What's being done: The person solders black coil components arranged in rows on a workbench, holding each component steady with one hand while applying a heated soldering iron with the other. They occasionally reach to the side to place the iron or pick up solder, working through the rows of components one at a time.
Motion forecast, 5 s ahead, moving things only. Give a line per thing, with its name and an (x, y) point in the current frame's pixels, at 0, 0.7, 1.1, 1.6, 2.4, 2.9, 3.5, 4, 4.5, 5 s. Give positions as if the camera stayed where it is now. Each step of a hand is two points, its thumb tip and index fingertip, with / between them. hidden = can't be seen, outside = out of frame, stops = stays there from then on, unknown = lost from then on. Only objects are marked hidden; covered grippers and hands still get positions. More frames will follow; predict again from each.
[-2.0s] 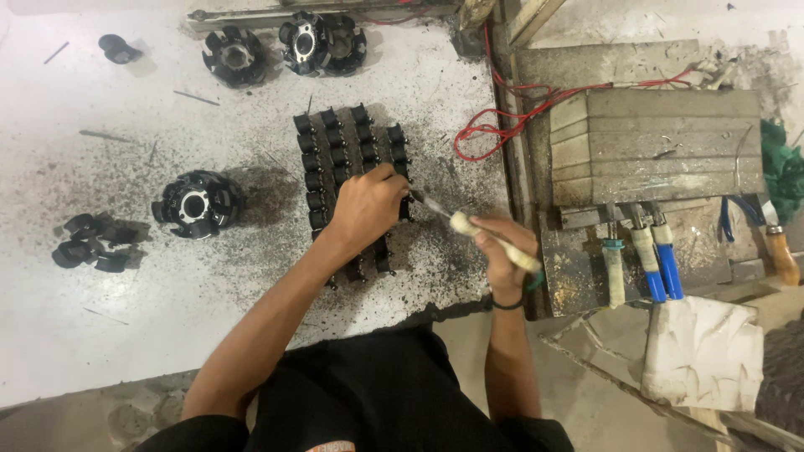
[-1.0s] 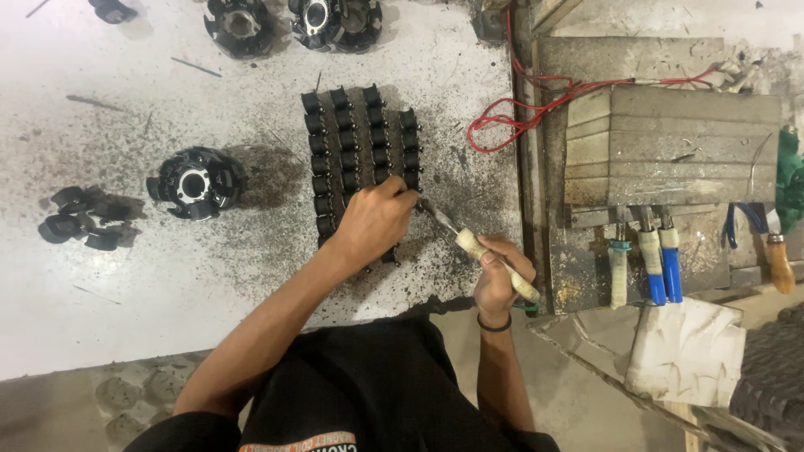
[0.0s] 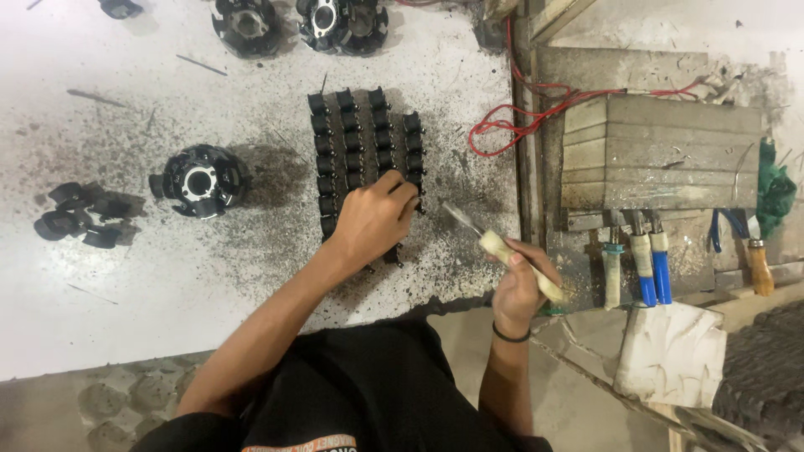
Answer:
cream-handled soldering iron: (500, 249) (472, 260) (460, 262) (469, 260) (594, 255) stops
stack of black stator cores: (202, 181) (202, 181) (202, 181) (202, 181) (202, 181) (202, 181) (202, 181) (202, 181) (202, 181) (208, 156)
bunch of black coils: (82, 215) (82, 215) (82, 215) (82, 215) (82, 215) (82, 215) (92, 192) outside (126, 13) (393, 37)
thin solder wire: hidden hidden hidden hidden hidden (74, 302) (81, 289) (106, 286) (87, 279) hidden
left hand: (407, 204)/(408, 198) (403, 223)/(411, 213) (405, 214)/(410, 206) (408, 209)/(407, 208) (260, 256)/(266, 239) (75, 304)/(64, 295) (77, 303)/(77, 291) (97, 295)/(92, 286) (92, 289)/(87, 283) (224, 208)/(230, 195)
right hand: (517, 256)/(511, 245) (490, 263)/(491, 253) (470, 260)/(474, 252) (483, 256)/(479, 256) (615, 257)/(591, 240) (123, 299)/(99, 207) (63, 225)/(66, 199) outside (114, 37)/outside (372, 58)/(370, 29)

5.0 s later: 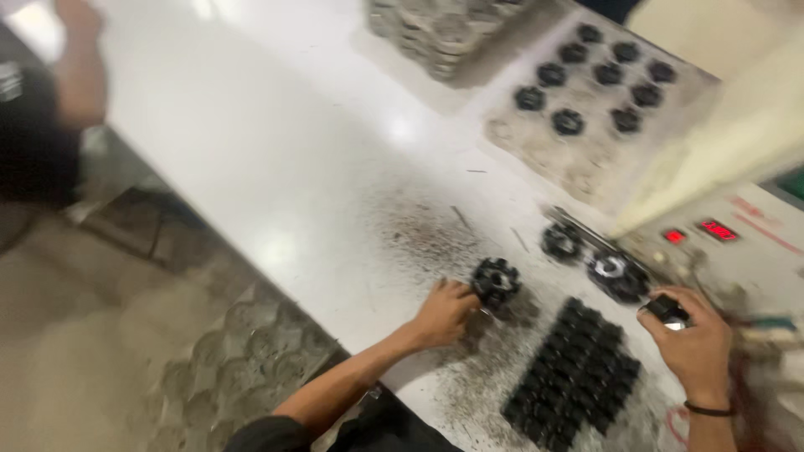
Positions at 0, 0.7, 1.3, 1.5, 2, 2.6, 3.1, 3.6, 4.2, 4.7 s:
stack of black stator cores: (495, 282) (523, 261) (530, 258) stops
bunch of black coils: (667, 311) outside hidden hidden hidden hidden hidden hidden hidden hidden
black coil: hidden hidden outside outside outside (679, 451) outside outside outside outside
black coil: hidden hidden (700, 441) (700, 441) (700, 441) (700, 441) (700, 441) (692, 438) (670, 383) (642, 354)
thin solder wire: hidden hidden (614, 433) (605, 432) (598, 445) outside outside hidden hidden hidden
left hand: (468, 313)/(476, 309) (503, 291)/(506, 290) (608, 425)/(616, 422) (601, 421)/(604, 420) (591, 439)/(599, 436) (595, 439)/(601, 437) (582, 450)/outside outside (561, 399)/(578, 406) (567, 429)/(578, 422)
right hand: (643, 312)/(654, 298) (677, 442)/(708, 441) outside outside outside (663, 444)/(701, 449) outside outside/(696, 443) (667, 392)/(673, 395) (640, 356)/(642, 361)

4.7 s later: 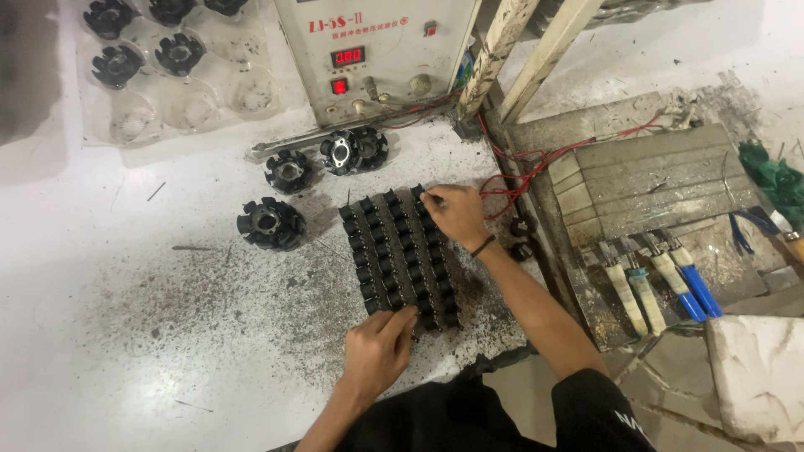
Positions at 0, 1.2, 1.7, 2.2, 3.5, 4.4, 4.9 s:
blue soldering iron with taped grip: (671, 275) (671, 275) (671, 275) (671, 275) (668, 273) (501, 306) (489, 314)
black coil: (520, 251) (479, 256) (460, 241) hidden (456, 244) stops
black coil: (520, 227) (520, 227) (493, 242) (466, 257) stops
left hand: (411, 321)/(412, 309) (199, 348)/(207, 344) (448, 245)/(454, 236) (452, 244)/(457, 241) (522, 375)/(531, 369) (518, 335)/(524, 329) (510, 345)/(519, 339)
right hand: (421, 194)/(427, 194) (470, 266)/(481, 248) (513, 231)/(516, 231) (463, 268)/(472, 263) (672, 292)/(691, 282) unknown

